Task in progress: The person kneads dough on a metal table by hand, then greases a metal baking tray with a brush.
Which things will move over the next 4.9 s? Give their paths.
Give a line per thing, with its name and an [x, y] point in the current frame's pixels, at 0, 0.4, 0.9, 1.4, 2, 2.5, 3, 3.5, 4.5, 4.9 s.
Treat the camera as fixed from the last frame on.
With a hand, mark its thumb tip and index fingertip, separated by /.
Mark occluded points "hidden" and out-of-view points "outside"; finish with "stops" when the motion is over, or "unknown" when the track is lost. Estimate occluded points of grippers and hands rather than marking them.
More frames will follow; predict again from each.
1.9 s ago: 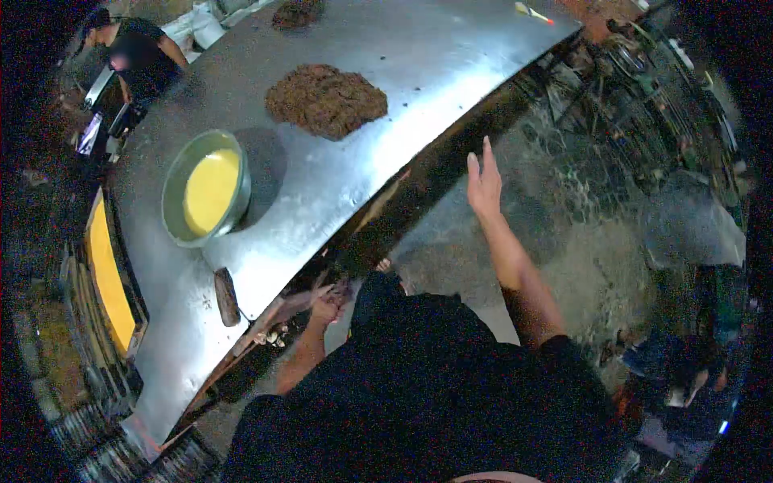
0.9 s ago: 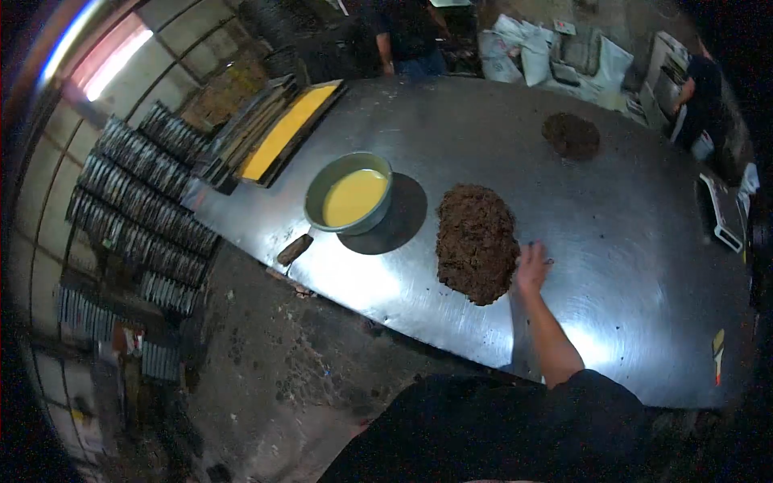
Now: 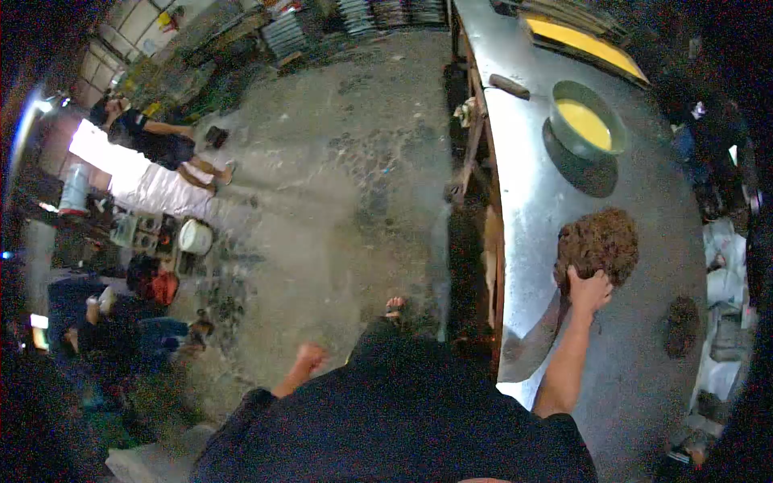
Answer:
left hand: [322, 346]/[324, 351] [353, 313]/[353, 314] [342, 372]/[337, 373] [354, 311]/[354, 314] [332, 367]/[333, 374] [339, 334]/[339, 333] [312, 371]/[314, 376] [344, 256]/[345, 256] [378, 239]/[379, 240] [357, 264]/[356, 270]
right hand: [572, 271]/[602, 273] [574, 271]/[595, 276] [558, 278]/[595, 272] [564, 278]/[589, 276] [559, 280]/[591, 277] [571, 286]/[591, 274] [622, 304]/[608, 296] [649, 249]/[670, 263] [566, 219]/[597, 212] [570, 217]/[594, 214]

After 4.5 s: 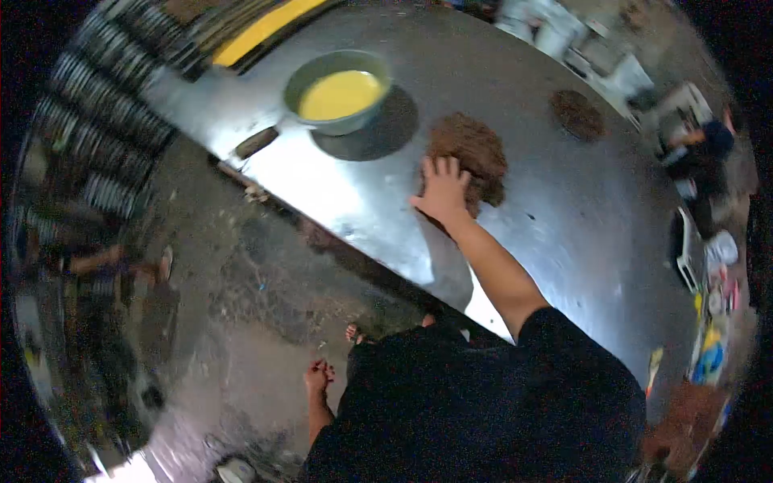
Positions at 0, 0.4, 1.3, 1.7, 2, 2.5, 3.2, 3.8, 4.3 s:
large brown dough mound: [466, 161] [462, 167] [461, 170] [463, 171] [465, 168] [475, 178] [477, 172] [501, 179] [469, 166]
left hand: [324, 361]/[325, 358] [337, 388]/[341, 390] [362, 407]/[362, 407] [324, 379]/[329, 381] [330, 369]/[333, 369] [324, 377]/[323, 380] [331, 369]/[333, 367] [326, 383]/[325, 384] [339, 382]/[341, 383]
right hand: [414, 198]/[429, 159] [414, 190]/[427, 160] [438, 196]/[454, 173] [409, 189]/[411, 171] [424, 201]/[428, 186] [508, 237]/[516, 225] [512, 210]/[520, 193] [565, 153]/[573, 120] [463, 183]/[476, 148]

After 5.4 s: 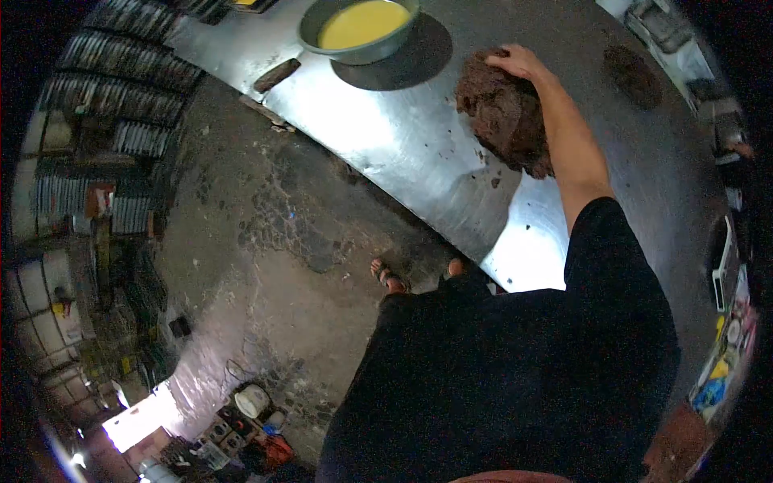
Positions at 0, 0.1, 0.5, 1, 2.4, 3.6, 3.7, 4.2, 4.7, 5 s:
large brown dough mound: [505, 111] [503, 115] [506, 135] [486, 132] [480, 148] [487, 144] stops
left hand: [360, 360]/[362, 359] [356, 357]/[357, 356] [326, 302]/[328, 299] [343, 326]/[343, 333] [342, 306]/[346, 306] [344, 323]/[346, 320] [338, 320]/[341, 319] [348, 311]/[351, 311] [349, 321]/[352, 323] [349, 311]/[353, 313]
right hand: [485, 62]/[501, 51] [486, 69]/[497, 48] [465, 155]/[471, 122] [460, 69]/[472, 57] [490, 107]/[505, 92] [570, 129]/[564, 129] [575, 130]/[566, 128] [591, 126]/[578, 156] [565, 151]/[562, 135] [555, 149]/[571, 134]

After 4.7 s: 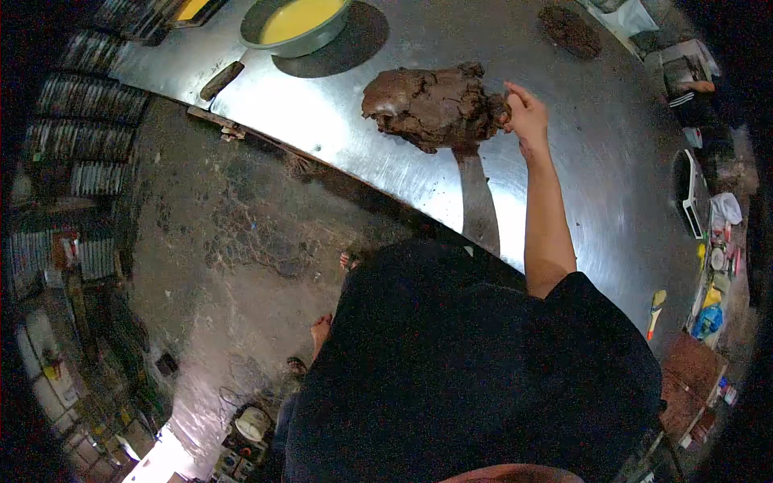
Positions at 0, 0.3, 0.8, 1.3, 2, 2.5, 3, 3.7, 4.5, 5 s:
left hand: [328, 316]/[331, 317] [326, 304]/[330, 306] [324, 312]/[324, 322] [330, 311]/[332, 315] [321, 302]/[325, 304] [320, 279]/[324, 282] [320, 275]/[324, 279] [323, 278]/[327, 284] [324, 316]/[322, 318] [323, 317]/[326, 316]
right hand: [508, 98]/[504, 85] [499, 98]/[513, 83] [501, 96]/[503, 88] [497, 102]/[499, 92] [522, 74]/[513, 96] [479, 80]/[487, 76] [446, 72]/[458, 66] [419, 80]/[431, 63] [407, 83]/[426, 67] [388, 110]/[397, 72]

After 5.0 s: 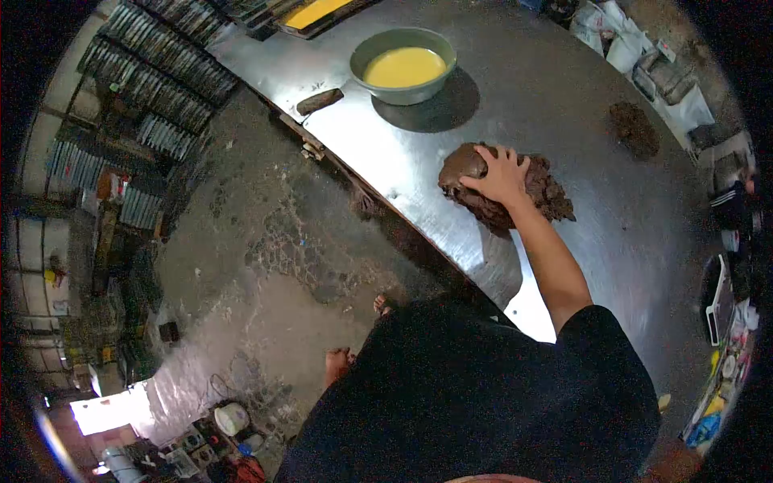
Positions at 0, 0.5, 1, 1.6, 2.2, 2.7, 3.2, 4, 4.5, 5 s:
left hand: [347, 346]/[350, 347] [357, 348]/[358, 346] [375, 403]/[375, 405] [355, 416]/[361, 414] [340, 400]/[346, 401] [353, 340]/[353, 340] [349, 297]/[351, 301] [350, 270]/[350, 275] [355, 273]/[354, 278] [339, 293]/[339, 298]
right hand: [466, 181]/[481, 148] [470, 178]/[482, 148] [467, 184]/[472, 155] [473, 175]/[484, 154] [459, 191]/[475, 167] [519, 164]/[531, 150] [603, 197]/[607, 192] [571, 207]/[579, 197] [579, 268]/[594, 270] [621, 258]/[637, 259]

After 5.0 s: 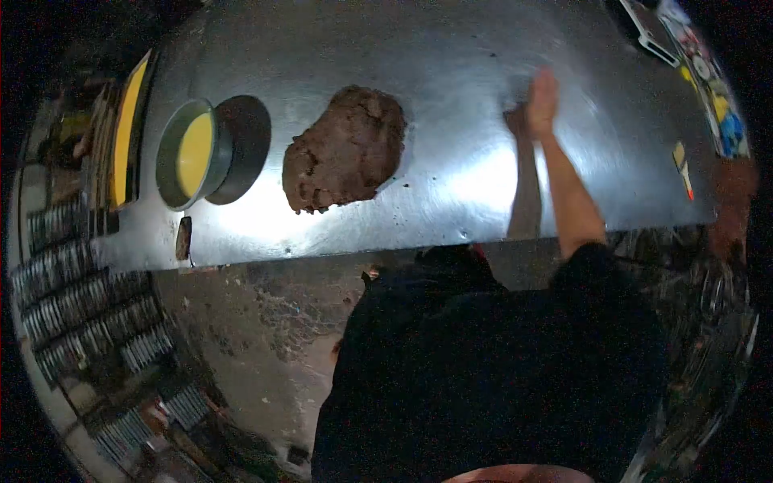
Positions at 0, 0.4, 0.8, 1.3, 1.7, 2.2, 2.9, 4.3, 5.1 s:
large brown dough mound: [347, 150] [341, 154] [347, 153] [347, 153] [335, 163] [339, 158] [330, 168] [334, 161] [327, 171]
left hand: [341, 336]/[345, 337] [356, 351]/[360, 353] [334, 313]/[338, 315] [325, 304]/[328, 305] [340, 336]/[342, 336] [357, 339]/[360, 337] [363, 345]/[366, 343] [364, 337]/[368, 337] [373, 346]/[375, 345]
right hand: [511, 87]/[529, 71] [381, 85]/[379, 76] [493, 102]/[494, 84] [493, 151]/[507, 141] [373, 102]/[383, 81] [322, 125]/[330, 102] [310, 132]/[318, 112] [315, 140]/[315, 120] [339, 146]/[314, 122]

